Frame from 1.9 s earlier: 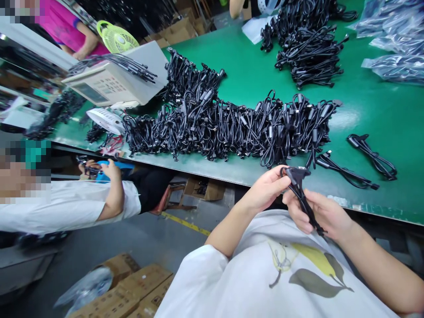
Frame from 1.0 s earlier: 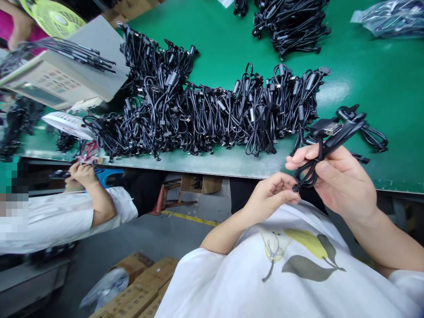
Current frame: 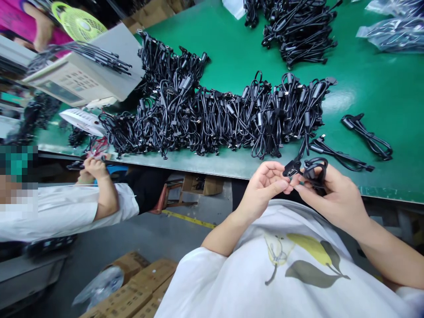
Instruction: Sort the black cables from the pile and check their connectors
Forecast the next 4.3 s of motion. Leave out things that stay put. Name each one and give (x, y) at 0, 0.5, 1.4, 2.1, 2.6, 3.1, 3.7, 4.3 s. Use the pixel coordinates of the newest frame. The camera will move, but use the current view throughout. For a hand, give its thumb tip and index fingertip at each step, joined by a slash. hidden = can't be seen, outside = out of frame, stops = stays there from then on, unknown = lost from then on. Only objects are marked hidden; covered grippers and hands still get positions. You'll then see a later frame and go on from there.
black bundled USB cable: (311, 172) (312, 171) (300, 174) (301, 180) (350, 162) (329, 196) (318, 195) (307, 201)
black bundled USB cable: (340, 156) (340, 156) (340, 156) (340, 156) (325, 149) (305, 177) (293, 174) (293, 171)
left hand: (289, 183)/(281, 171) (291, 181)/(281, 170) (286, 181)/(280, 166) (287, 177)/(281, 166) (303, 184)/(304, 180) (307, 177)/(291, 172) (285, 170)/(277, 165) (284, 176)/(281, 162)
right hand: (297, 184)/(304, 184) (297, 184)/(304, 185) (290, 186)/(294, 190) (300, 184)/(296, 192) (351, 164)/(337, 153) (325, 188)/(313, 180) (308, 188)/(298, 176) (315, 186)/(305, 170)

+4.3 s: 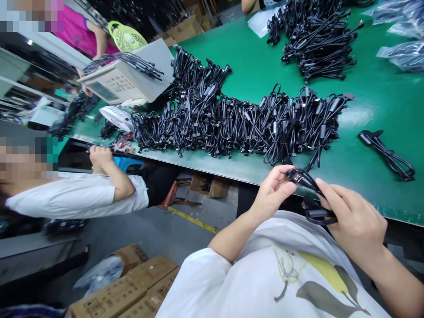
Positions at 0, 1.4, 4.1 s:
black bundled USB cable: (318, 213) (374, 176) hidden
black bundled USB cable: (305, 181) (332, 176) (276, 191)
left hand: (297, 184)/(293, 170) (312, 212)/(301, 200) (263, 177)/(267, 174)
right hand: (327, 199)/(318, 181) (331, 168)/(329, 167) unknown

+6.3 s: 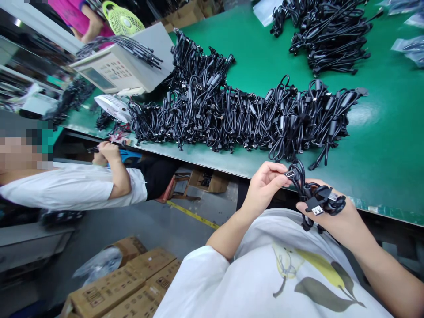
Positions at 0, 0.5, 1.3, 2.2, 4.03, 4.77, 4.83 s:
black bundled USB cable: (328, 205) (328, 204) (329, 206) (324, 212) (382, 182) (402, 123) (385, 126)
black bundled USB cable: (301, 187) (302, 186) (302, 189) (302, 192) (362, 176) (395, 123) (378, 126)
black bundled USB cable: hidden hidden hidden hidden (342, 176) (390, 114) (376, 117)
left hand: (289, 175)/(283, 172) (290, 174)/(284, 172) (288, 179)/(290, 173) (292, 182)/(294, 179) (313, 201)/(312, 198) (297, 175)/(302, 179) (298, 174)/(302, 177)
right hand: (297, 204)/(297, 187) (295, 204)/(296, 187) (295, 203)/(296, 188) (293, 208)/(297, 193) (323, 176)/(323, 164) (361, 125)/(369, 129) (347, 133)/(354, 132)

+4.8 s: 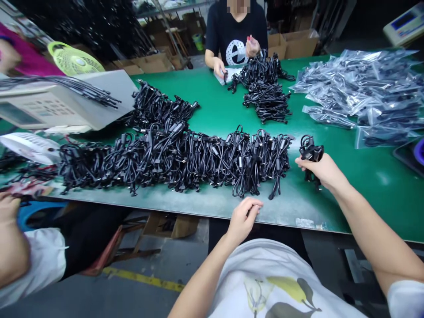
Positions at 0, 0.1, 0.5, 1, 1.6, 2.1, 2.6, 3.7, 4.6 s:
black bundled USB cable: (314, 159) (306, 161) (308, 178) (334, 180) (315, 183) (316, 222) (312, 221) (302, 218) (321, 194)
black bundled USB cable: (311, 159) (303, 161) (304, 181) (331, 182) (312, 185) (312, 227) (307, 227) (296, 229) (313, 204)
black bundled USB cable: (307, 154) (300, 155) (299, 179) (326, 182) (310, 186) (307, 233) (302, 234) (293, 238) (308, 213)
black bundled USB cable: hidden hidden (289, 165) (298, 173) (304, 173) (279, 209) (264, 217) (270, 224) (295, 209)
black bundled USB cable: (276, 177) (276, 177) (284, 187) (272, 208) (279, 207) stops
left hand: (258, 206)/(263, 209) (258, 205)/(263, 207) (257, 208)/(262, 210) (269, 207)/(261, 188) (277, 210)/(280, 213) (275, 215)/(266, 206) (261, 211)/(259, 205) (264, 211)/(263, 203) (281, 238)/(283, 239)
right hand: (293, 161)/(299, 163) (286, 167)/(291, 165) (291, 184)/(296, 178) (316, 180)/(317, 178) (309, 187)/(315, 181) (293, 224)/(293, 217) unknown

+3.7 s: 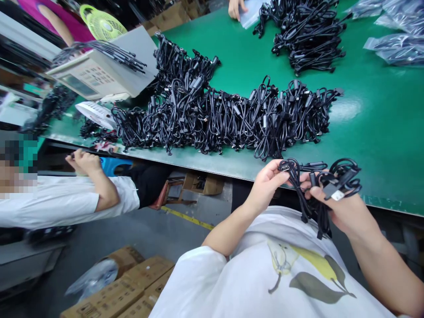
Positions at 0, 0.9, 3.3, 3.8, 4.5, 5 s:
black bundled USB cable: (339, 184) (379, 155) hidden hidden hidden hidden
black bundled USB cable: (328, 194) (361, 168) hidden hidden hidden hidden
black bundled USB cable: (322, 203) (350, 179) hidden hidden hidden hidden
black bundled USB cable: (297, 185) (332, 172) hidden hidden hidden hidden
black bundled USB cable: (311, 166) (311, 166) hidden (278, 161) (300, 232) (253, 192)
left hand: (292, 172)/(290, 166) (307, 201)/(309, 203) unknown
right hand: (309, 184)/(305, 178) (336, 158)/(339, 158) (300, 4)/outside (352, 98)/(342, 100) (307, 208)/(301, 205) (260, 202)/(262, 180)

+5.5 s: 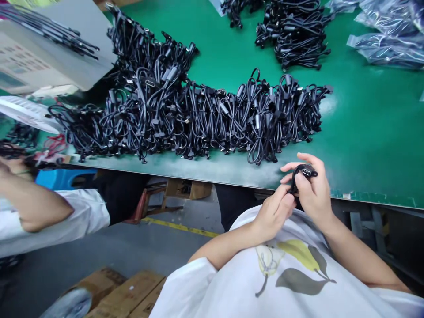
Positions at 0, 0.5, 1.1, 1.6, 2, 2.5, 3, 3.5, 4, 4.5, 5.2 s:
black bundled USB cable: (300, 181) (292, 168) (299, 185) (296, 182) (303, 170) (322, 157) (326, 158) (345, 172) (372, 168) (324, 108) (370, 122)
black bundled USB cable: hidden hidden hidden hidden hidden hidden hidden hidden hidden (319, 99) (348, 116)
left hand: (293, 193)/(296, 197) (295, 175)/(298, 183) (297, 177)/(283, 174) (294, 176)/(289, 175) (278, 172)/(277, 164) (306, 201)/(294, 187) (305, 201)/(288, 182) (303, 200)/(292, 179) (306, 206)/(304, 192) (304, 200)/(307, 193) (309, 200)/(311, 196)
right hand: (294, 173)/(297, 158) (290, 179)/(285, 166) (294, 176)/(290, 199) (292, 189)/(292, 202) (298, 168)/(290, 170) (310, 159)/(312, 160) (314, 162)/(317, 161) (314, 183)/(316, 182) (325, 169)/(331, 166) (308, 107)/(321, 110) (367, 128)/(367, 127)

